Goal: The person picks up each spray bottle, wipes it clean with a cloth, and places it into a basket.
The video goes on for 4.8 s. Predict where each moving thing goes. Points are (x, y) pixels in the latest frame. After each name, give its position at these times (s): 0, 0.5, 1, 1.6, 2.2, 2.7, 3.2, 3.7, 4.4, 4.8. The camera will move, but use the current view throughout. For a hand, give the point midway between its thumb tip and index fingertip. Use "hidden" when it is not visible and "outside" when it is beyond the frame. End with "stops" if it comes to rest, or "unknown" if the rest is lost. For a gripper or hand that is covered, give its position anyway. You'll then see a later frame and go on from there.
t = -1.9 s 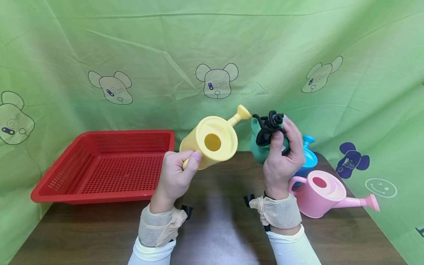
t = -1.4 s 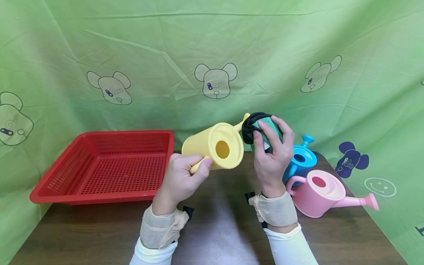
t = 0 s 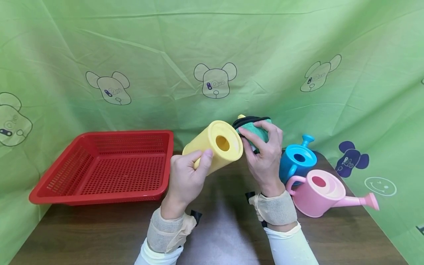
yellow watering can: (213, 148) (214, 144) (215, 150) (220, 158) (211, 153) (198, 142) (185, 134) (176, 133) stops
green and black cloth: (254, 131) (258, 133) (263, 139) (252, 130) (249, 151) (242, 146) (230, 151) (222, 154) (214, 150) (209, 150)
left hand: (207, 165) (192, 160) (182, 159) (184, 160) (173, 159) (161, 152) (154, 149) stops
right hand: (245, 133) (253, 130) (277, 124) (262, 129) (252, 139) (246, 138) (234, 144) (225, 152) (211, 161) (205, 164)

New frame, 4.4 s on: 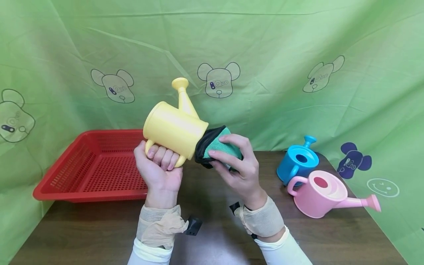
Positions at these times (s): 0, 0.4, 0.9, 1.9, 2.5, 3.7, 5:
yellow watering can: (176, 130) (179, 131) (182, 130) (187, 131) (186, 130) (175, 127) (175, 128)
green and black cloth: (217, 147) (213, 148) (218, 144) (233, 139) (230, 141) (213, 151) (210, 153)
left hand: (153, 148) (155, 147) (159, 146) (164, 148) (161, 149) (153, 149) (148, 146)
right hand: (214, 159) (208, 161) (213, 155) (229, 144) (227, 143) (211, 158) (207, 162)

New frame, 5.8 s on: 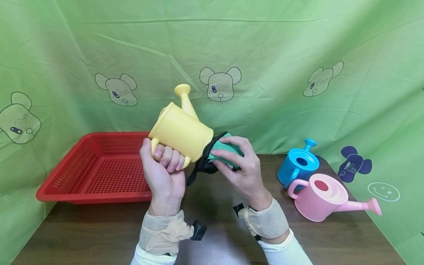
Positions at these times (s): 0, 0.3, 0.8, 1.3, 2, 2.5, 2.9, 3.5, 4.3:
yellow watering can: (181, 133) (188, 137) (190, 138) (188, 139) (190, 137) (196, 137) (200, 139) (205, 148) (205, 152)
green and black cloth: (219, 152) (224, 151) (227, 150) (236, 145) (222, 146) (226, 149) (233, 147) (240, 145) (238, 150)
left hand: (155, 148) (166, 147) (170, 147) (176, 148) (181, 151) (189, 154) (191, 155) (203, 160) (207, 166)
right hand: (217, 158) (220, 154) (224, 152) (241, 140) (220, 150) (226, 144) (233, 140) (240, 136) (237, 141)

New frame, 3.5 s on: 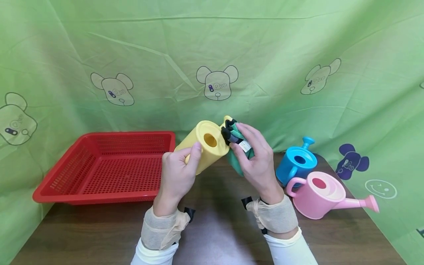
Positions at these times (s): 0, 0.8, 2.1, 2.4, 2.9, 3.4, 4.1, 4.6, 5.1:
yellow watering can: (202, 147) (202, 151) (205, 159) (206, 161) (207, 162) (207, 162) (206, 158) (199, 151) (197, 149)
green and black cloth: (237, 144) (235, 149) (231, 148) (230, 148) (228, 149) (227, 149) (231, 148) (230, 149) (227, 151)
left hand: (200, 160) (204, 165) (209, 169) (210, 170) (212, 170) (211, 168) (209, 167) (205, 162) (203, 161)
right hand: (238, 135) (234, 140) (230, 145) (229, 145) (228, 147) (228, 148) (231, 148) (229, 152) (225, 154)

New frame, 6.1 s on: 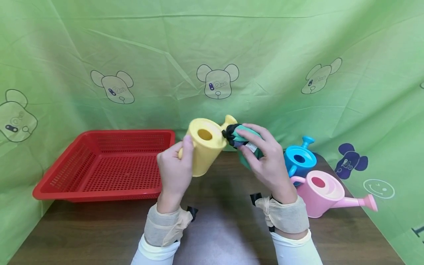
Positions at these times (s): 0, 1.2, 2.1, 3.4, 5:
yellow watering can: (203, 146) (175, 131) (182, 132) (175, 134) (212, 170)
green and black cloth: (243, 141) (218, 152) (233, 145) (229, 149) (235, 133)
left hand: (191, 151) (157, 150) (163, 150) (159, 149) (187, 149)
right hand: (242, 140) (217, 157) (233, 141) (228, 143) (234, 146)

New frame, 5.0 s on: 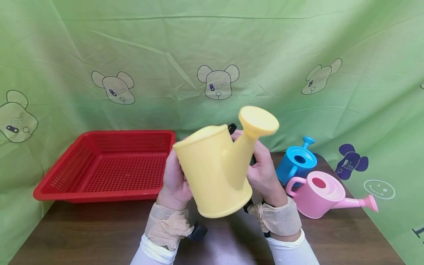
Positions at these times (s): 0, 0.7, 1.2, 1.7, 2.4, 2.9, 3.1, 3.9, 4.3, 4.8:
yellow watering can: (213, 171) (186, 146) (180, 137) (176, 134) (174, 132) (174, 131) (170, 131) (142, 145) (143, 159) (150, 167)
green and black cloth: (236, 133) (233, 159) (234, 149) (226, 151) (219, 158) (217, 160) (218, 159) (223, 156) stops
left hand: (188, 150) (172, 136) (166, 154) (164, 155) (159, 154) (153, 151) (144, 149) (129, 146) (139, 156) (146, 162)
right hand: (235, 147) (228, 151) (239, 140) (226, 145) (217, 156) (216, 159) (218, 158) (225, 152) (227, 151) (228, 151)

